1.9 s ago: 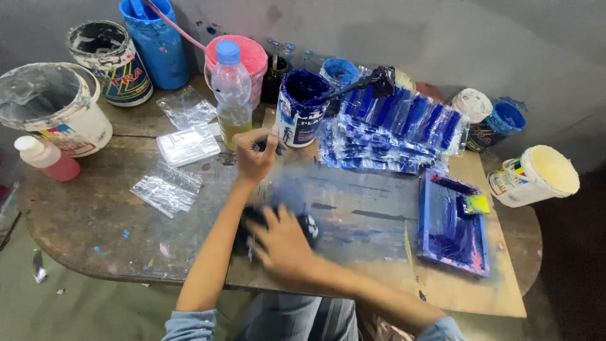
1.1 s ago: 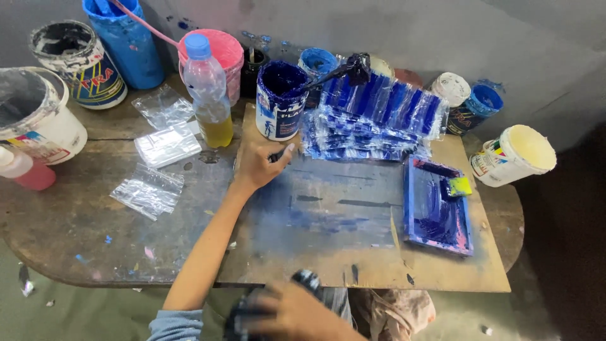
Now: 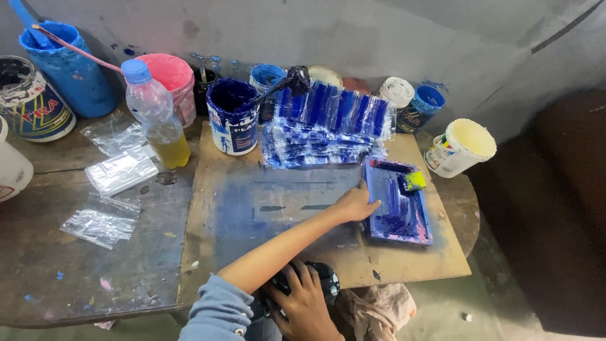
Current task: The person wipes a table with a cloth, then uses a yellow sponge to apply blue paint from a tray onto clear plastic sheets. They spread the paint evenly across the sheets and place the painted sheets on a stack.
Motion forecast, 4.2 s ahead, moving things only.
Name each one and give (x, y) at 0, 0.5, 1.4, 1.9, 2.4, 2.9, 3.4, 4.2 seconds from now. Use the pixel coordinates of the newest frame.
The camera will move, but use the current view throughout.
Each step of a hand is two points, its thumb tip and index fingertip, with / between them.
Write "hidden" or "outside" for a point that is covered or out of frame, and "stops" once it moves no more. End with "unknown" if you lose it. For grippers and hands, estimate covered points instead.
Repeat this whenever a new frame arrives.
black floral cloth: (301, 282) (283, 268) (387, 171) (394, 167) (438, 240) (469, 325) (453, 303) (455, 258)
blue paint tray frame with yellow sponge: (398, 201) (386, 190) (327, 193) (335, 194) (358, 192) (412, 196) (412, 184) (416, 179)
left hand: (381, 201)/(363, 181) (365, 186)/(355, 160) (308, 196)/(294, 175) (315, 194)/(301, 174) (330, 194)/(326, 169) (389, 194)/(379, 167) (393, 183)/(380, 162) (391, 196)/(381, 169)
right hand: (270, 302)/(264, 283) (264, 273)/(248, 268) (386, 165)/(383, 155) (400, 161)/(402, 146) (455, 267)/(457, 241) (479, 305)/(487, 288) (451, 276)/(466, 266) (469, 235)/(480, 228)

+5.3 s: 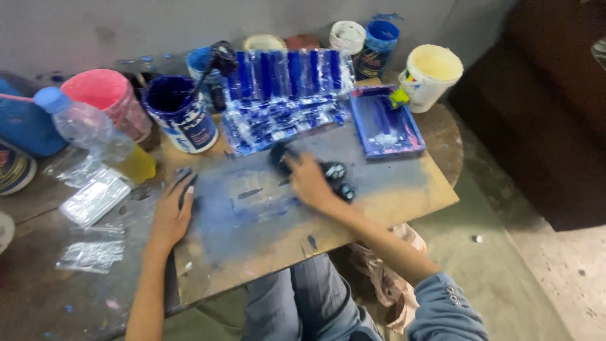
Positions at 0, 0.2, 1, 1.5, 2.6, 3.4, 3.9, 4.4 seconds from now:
black floral cloth: (311, 169) (238, 202) (323, 171) (237, 259) (193, 204) (291, 181) (146, 216) (143, 230)
clear plastic sheet: (92, 251) (92, 251) (92, 251) (92, 251) (92, 251) (63, 257) (80, 232) (63, 229)
left hand: (189, 184)/(195, 170) (170, 183)/(177, 172) (154, 184)/(164, 171) (165, 181)/(166, 174) (89, 201)/(86, 196) (99, 221)/(94, 238) (14, 234)/(25, 235) (36, 237)/(26, 235)
right hand: (292, 174)/(283, 157) (229, 214)/(209, 203) (315, 175)/(306, 157) (237, 283)/(201, 276) (190, 222)/(162, 218) (290, 206)/(272, 174) (136, 215)/(130, 198) (110, 223)/(100, 211)

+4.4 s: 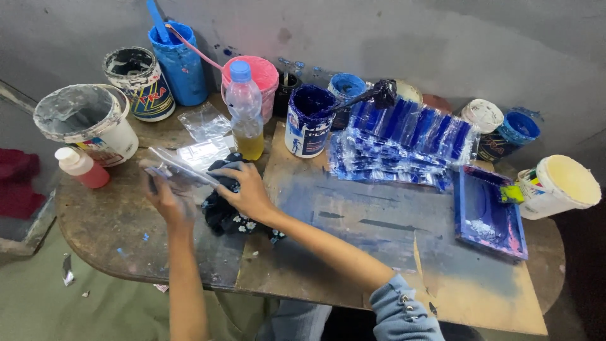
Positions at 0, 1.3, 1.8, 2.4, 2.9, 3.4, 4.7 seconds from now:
black floral cloth: (234, 204) (231, 191) stops
clear plastic sheet: (182, 172) (346, 207) stops
left hand: (164, 170)/(156, 164) (287, 202)/(288, 197) (292, 200)/(295, 196) (296, 213)/(294, 209) (297, 212)/(294, 207) (296, 213)/(298, 203) (295, 213)/(299, 203)
right hand: (216, 186)/(212, 172) (398, 200)/(394, 179) (388, 210)/(390, 188) (395, 199)/(390, 186) (398, 200)/(387, 195) (398, 195)/(389, 196) (389, 201)/(400, 208)

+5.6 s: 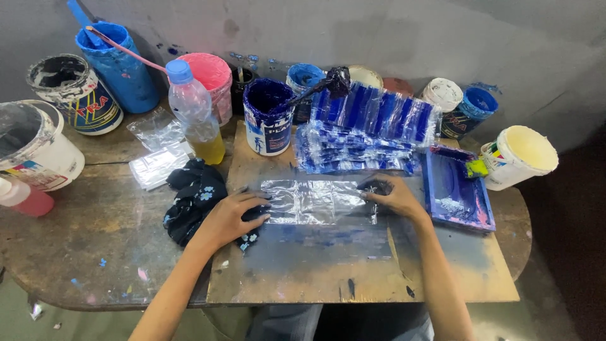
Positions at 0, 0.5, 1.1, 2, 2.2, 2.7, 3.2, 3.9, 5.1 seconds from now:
black floral cloth: (196, 200) (196, 200) (196, 200) (196, 200) (196, 200) (207, 215) (172, 229) (140, 223) (144, 223)
left hand: (266, 215)/(270, 204) (266, 216)/(271, 204) (268, 213)/(271, 205) (267, 216)/(269, 207) (267, 218)/(268, 208) (219, 181)/(209, 183) (159, 236)/(173, 204) (129, 224)/(132, 215) (128, 229)/(131, 215)
right hand: (360, 197)/(359, 187) (360, 197)/(359, 187) (360, 197)/(358, 187) (361, 197)/(357, 187) (371, 200)/(367, 187) (369, 214)/(367, 186) stops

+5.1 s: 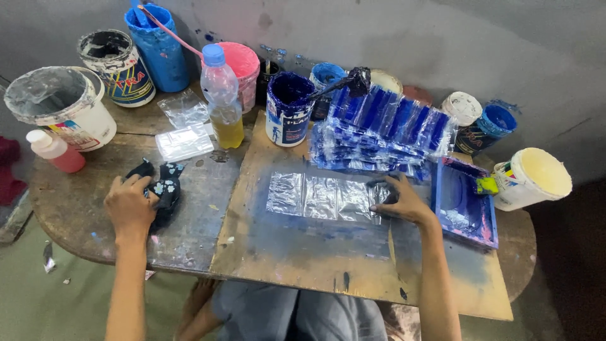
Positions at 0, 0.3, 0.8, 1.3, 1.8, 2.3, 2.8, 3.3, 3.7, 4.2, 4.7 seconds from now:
blue paint-covered stirring stick: (336, 87) (336, 87) (336, 87) (336, 87) (333, 78) (314, 63) (349, 68) (389, 68) (406, 53) (412, 51) (379, 73)
left hand: (144, 193)/(149, 180) (150, 194)/(151, 178) (238, 180)/(236, 173) (280, 165)/(277, 162) (284, 173)/(279, 167) (280, 173)/(277, 168) (280, 172)/(279, 164) (266, 148)/(269, 146) stops
right hand: (370, 208)/(369, 186) (373, 208)/(380, 179) (373, 186)/(375, 177) (351, 104)/(381, 58) (340, 70)/(347, 48) (324, 54)/(318, 25) (376, 53)/(387, 26) (454, 67)/(474, 52) (482, 75)/(507, 59) (489, 77)/(516, 62) (429, 71)/(455, 50)

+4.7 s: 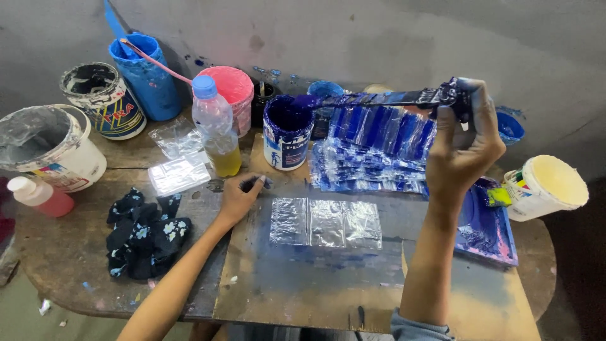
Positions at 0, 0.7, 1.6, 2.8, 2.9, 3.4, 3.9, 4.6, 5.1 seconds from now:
blue paint-covered stirring stick: (383, 99) (389, 112) (416, 72) (373, 145) (372, 147) (373, 141) (402, 107) (424, 174) (531, 218)
left hand: (263, 179)/(270, 180) (263, 179)/(267, 175) (263, 179)/(269, 182) (260, 173)/(261, 189) (260, 175)/(261, 189) (261, 174)/(263, 188) (260, 177)/(266, 185) (258, 174)/(264, 178) (295, 206)/(296, 202)
right hand: (445, 103)/(474, 82) (451, 115)/(467, 93) (503, 106)/(520, 95) (421, 176)/(433, 159) (431, 176)/(432, 161) (439, 160)/(427, 171) (490, 150)/(473, 171) (511, 218)/(496, 211) outside/(593, 320)

